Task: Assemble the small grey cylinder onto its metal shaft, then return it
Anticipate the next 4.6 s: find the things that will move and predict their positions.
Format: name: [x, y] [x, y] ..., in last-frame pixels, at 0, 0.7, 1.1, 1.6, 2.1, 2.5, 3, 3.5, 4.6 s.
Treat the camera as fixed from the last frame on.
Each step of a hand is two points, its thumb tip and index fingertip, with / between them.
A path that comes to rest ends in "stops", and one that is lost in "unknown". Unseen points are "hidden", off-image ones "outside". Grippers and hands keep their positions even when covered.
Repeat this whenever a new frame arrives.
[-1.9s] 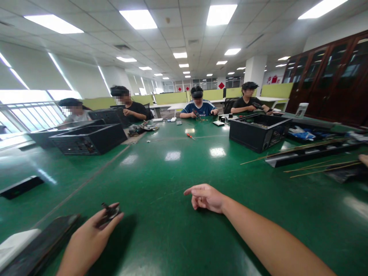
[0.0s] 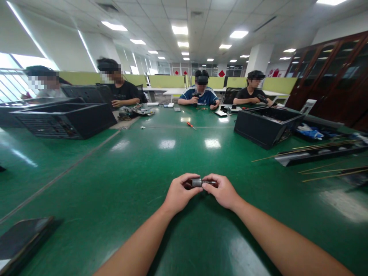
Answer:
right hand: [203, 185]/[202, 183] [204, 185]/[203, 183] [204, 185]/[203, 183] [205, 184]/[204, 184] [205, 184]/[204, 183] [206, 185]/[204, 181] [205, 183]/[203, 180] [207, 181]/[205, 181] [209, 180]/[208, 179]

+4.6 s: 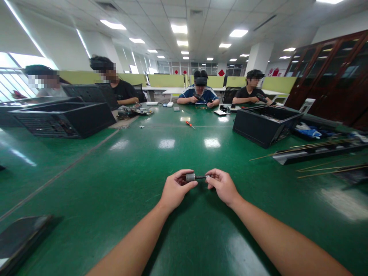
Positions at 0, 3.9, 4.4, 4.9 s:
small grey cylinder with metal shaft: [191, 177] outside [73, 241] [89, 220]
right hand: [207, 179]/[206, 177] [199, 200]/[189, 204] stops

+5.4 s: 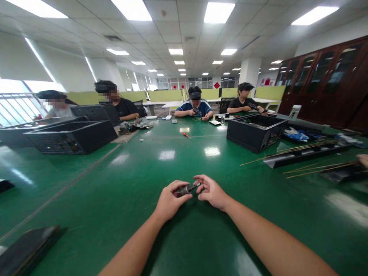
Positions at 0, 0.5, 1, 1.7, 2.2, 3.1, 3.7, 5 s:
right hand: [199, 198]/[194, 179] [194, 199]/[192, 191] [193, 195]/[191, 193] [194, 195]/[194, 193] [194, 196]/[195, 192] [195, 193]/[195, 192] [196, 194]/[197, 191] [198, 191]/[199, 189]

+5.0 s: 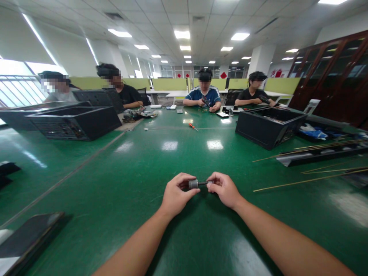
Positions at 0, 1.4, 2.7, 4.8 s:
small grey cylinder with metal shaft: [194, 184] [186, 181] [63, 267] [63, 267]
small metal ring: hidden [212, 179] [196, 193] hidden
left hand: [199, 190]/[196, 181] [194, 184]/[187, 178] [112, 231]/[99, 208] unknown
right hand: [208, 186]/[208, 184] [211, 180]/[212, 180] [198, 199]/[195, 197] [202, 202]/[192, 205]

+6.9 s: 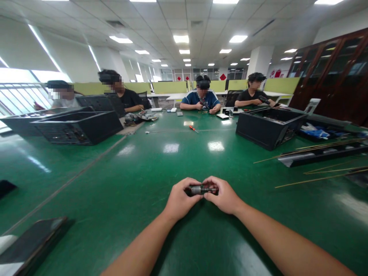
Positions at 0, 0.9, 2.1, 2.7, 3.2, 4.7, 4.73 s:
right hand: [206, 195]/[202, 187] [206, 194]/[206, 192] [208, 194]/[208, 191] [208, 193]/[209, 191] stops

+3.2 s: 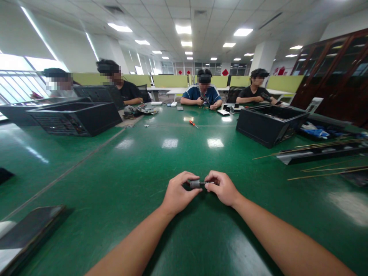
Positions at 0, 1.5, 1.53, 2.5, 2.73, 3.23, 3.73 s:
small grey cylinder with metal shaft: [195, 184] [194, 182] [194, 182] [192, 180] [191, 180] [191, 180] [186, 175]
small metal ring: hidden hidden hidden hidden hidden [209, 179] [217, 170]
right hand: [206, 186]/[207, 185] [207, 184]/[208, 183] [207, 184]/[208, 183] [208, 182]/[210, 181] [208, 182]/[210, 181] [210, 180]/[211, 180] [217, 171]/[217, 172]

